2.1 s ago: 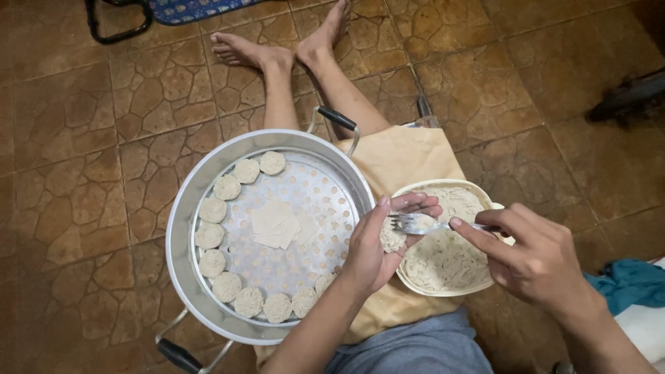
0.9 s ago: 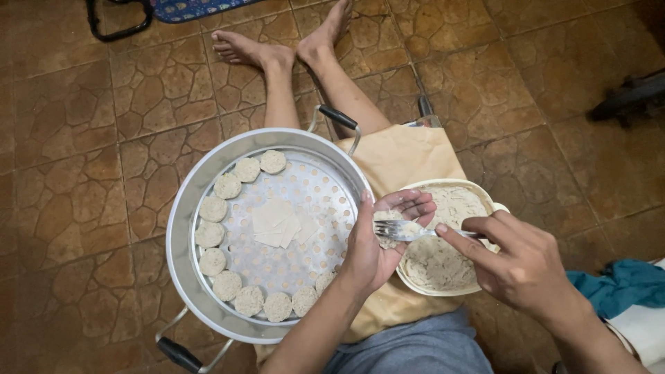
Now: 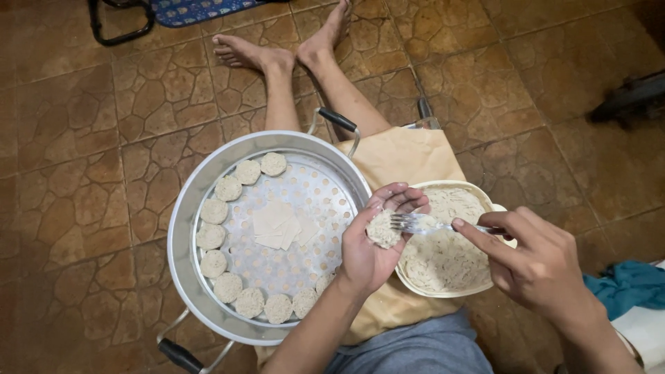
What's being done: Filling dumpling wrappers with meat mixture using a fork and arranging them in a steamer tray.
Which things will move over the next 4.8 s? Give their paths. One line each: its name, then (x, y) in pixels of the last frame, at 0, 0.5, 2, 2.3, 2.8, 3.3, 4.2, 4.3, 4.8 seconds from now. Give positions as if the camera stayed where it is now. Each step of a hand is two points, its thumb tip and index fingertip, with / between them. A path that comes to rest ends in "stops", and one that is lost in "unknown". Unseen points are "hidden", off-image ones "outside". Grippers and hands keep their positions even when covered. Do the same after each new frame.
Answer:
metal fork: (443, 225) (441, 224) (444, 231) (435, 237) (433, 233) (437, 239) (431, 243) (442, 241) (443, 241)
left hand: (379, 205)/(402, 185) (378, 196)/(412, 188) (368, 200)/(387, 184) (363, 196)/(382, 175) (376, 204)/(404, 187) (373, 203)/(398, 184) (377, 206)/(406, 190) (374, 203)/(399, 182) (374, 201)/(397, 188)
right hand: (497, 245)/(459, 225) (495, 245)/(455, 222) (499, 259)/(462, 231) (484, 252)/(451, 232) (478, 257)/(450, 232) (490, 262)/(452, 238) (482, 261)/(449, 242) (497, 263)/(460, 237) (502, 263)/(460, 238)

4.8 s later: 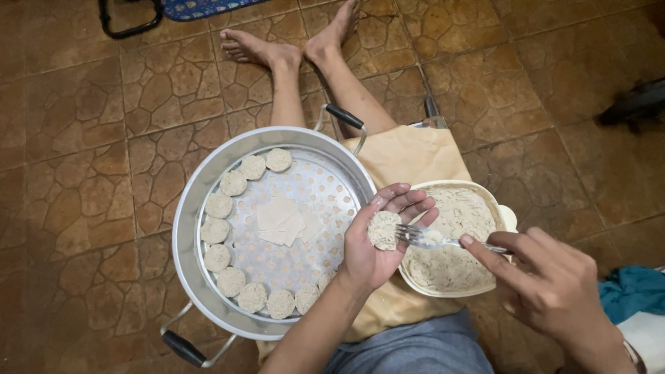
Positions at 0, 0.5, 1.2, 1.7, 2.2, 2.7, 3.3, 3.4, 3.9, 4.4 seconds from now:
metal fork: (449, 242) (440, 251) (450, 240) (440, 232) (445, 232) (431, 241) (446, 231) (451, 232) (482, 258) (457, 266)
right hand: (508, 266)/(467, 239) (491, 279)/(454, 250) (503, 262)/(468, 238) (489, 260)/(457, 232) (497, 264)/(465, 233) (479, 263)/(450, 239) (503, 252)/(459, 227) (505, 259)/(468, 229) (518, 273)/(511, 255) (485, 273)/(478, 266)

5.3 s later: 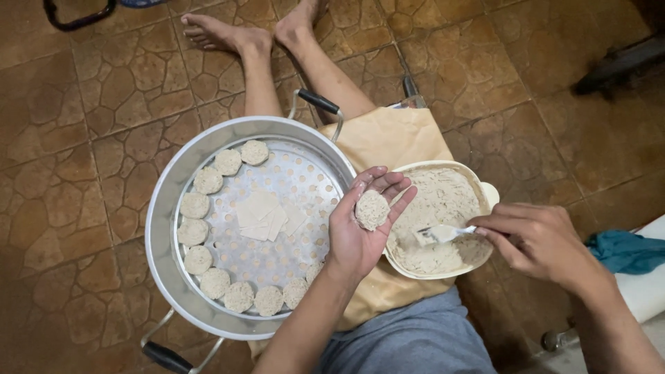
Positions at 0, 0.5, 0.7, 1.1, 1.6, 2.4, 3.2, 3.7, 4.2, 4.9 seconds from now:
metal fork: (461, 231) (425, 210) (428, 210) (438, 215) (446, 216) (431, 220) (447, 213) (439, 215) (438, 213) (419, 222)
left hand: (363, 185)/(381, 170) (373, 191)/(402, 173) (381, 196)/(400, 175) (370, 191)/(395, 175) (368, 188)/(400, 178) (367, 188)/(401, 175) (364, 189)/(396, 173) (359, 185)/(395, 174) (356, 184)/(394, 174) (359, 191)/(381, 170)
right hand: (492, 233)/(477, 223) (471, 228)/(438, 209) (475, 231)/(441, 208) (491, 237)/(454, 214) (500, 239)/(464, 213) (485, 247)/(443, 219) (495, 228)/(462, 212) (495, 239)/(454, 213) (495, 231)/(453, 210) (469, 238)/(435, 218)

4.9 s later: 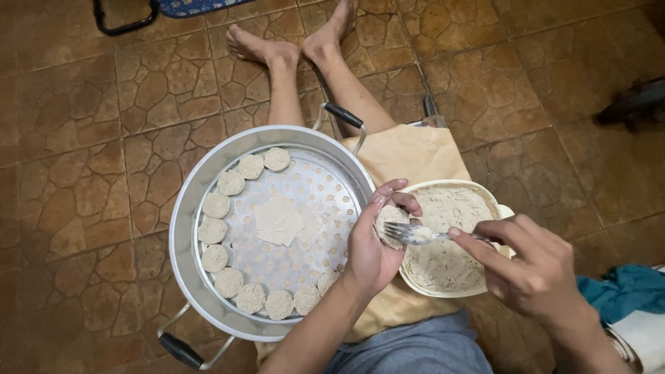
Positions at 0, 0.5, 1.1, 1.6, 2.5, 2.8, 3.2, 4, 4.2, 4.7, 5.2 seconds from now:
metal fork: (439, 236) (444, 239) (454, 234) (444, 245) (444, 238) (431, 243) (427, 238) (453, 230) (445, 232) (448, 230) (425, 230)
left hand: (382, 200)/(404, 182) (381, 199)/(399, 182) (375, 198)/(395, 179) (368, 197)/(387, 185) (373, 199)/(395, 184) (374, 199)/(395, 183) (377, 204)/(399, 186) (373, 201)/(391, 184) (378, 201)/(393, 189) (376, 199)/(395, 188) (376, 198)/(399, 189)
right hand: (487, 256)/(455, 233) (492, 254)/(463, 237) (510, 256)/(472, 231) (493, 264)/(458, 241) (489, 258)/(460, 235) (477, 261)/(445, 239) (475, 260)/(440, 236) (506, 253)/(469, 228) (493, 257)/(458, 230) (502, 252)/(462, 230) (469, 260)/(438, 231)

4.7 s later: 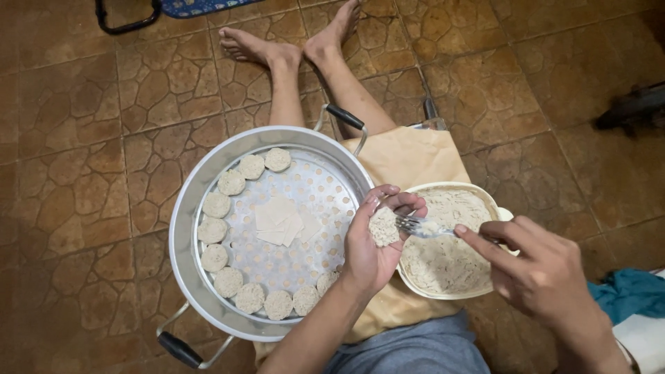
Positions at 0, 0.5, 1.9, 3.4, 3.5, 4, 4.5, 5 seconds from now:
metal fork: (447, 231) (423, 231) (507, 254) (477, 264) (481, 257) (443, 231) (460, 231) (447, 238)
left hand: (375, 200)/(393, 189) (375, 199)/(397, 189) (355, 191)/(396, 188) (373, 198)/(406, 189) (373, 198)/(408, 190) (383, 203)/(417, 195) (388, 204)/(411, 196) (390, 204)/(423, 199)
right hand: (501, 252)/(461, 230) (468, 261)/(436, 232) (546, 264)/(537, 249) (503, 264)/(487, 255) (511, 260)/(492, 247) (485, 265)/(452, 231) (501, 259)/(475, 233) (495, 258)/(460, 236)

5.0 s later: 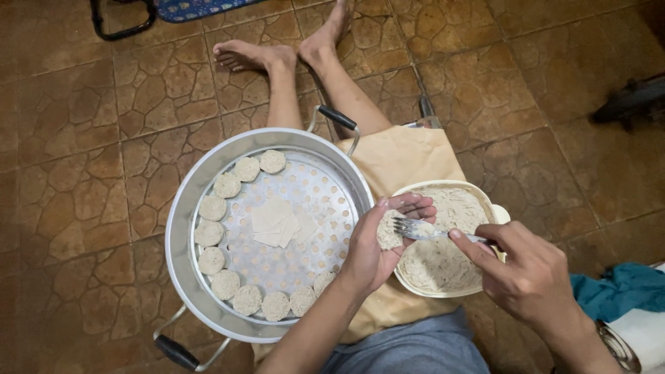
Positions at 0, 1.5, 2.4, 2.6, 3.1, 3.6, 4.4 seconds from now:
metal fork: (443, 234) (438, 235) (444, 235) (419, 245) (416, 248) (437, 243) (453, 233)
left hand: (385, 201)/(418, 196) (380, 199)/(410, 197) (361, 200)/(389, 185) (352, 197)/(391, 190) (352, 198)/(392, 193) (369, 210)/(407, 187) (386, 211)/(415, 187)
right hand: (490, 253)/(455, 232) (487, 259)/(452, 233) (490, 261)/(460, 234) (463, 266)/(433, 243) (460, 266)/(427, 245) (482, 255)/(454, 239) (494, 247)/(470, 231)

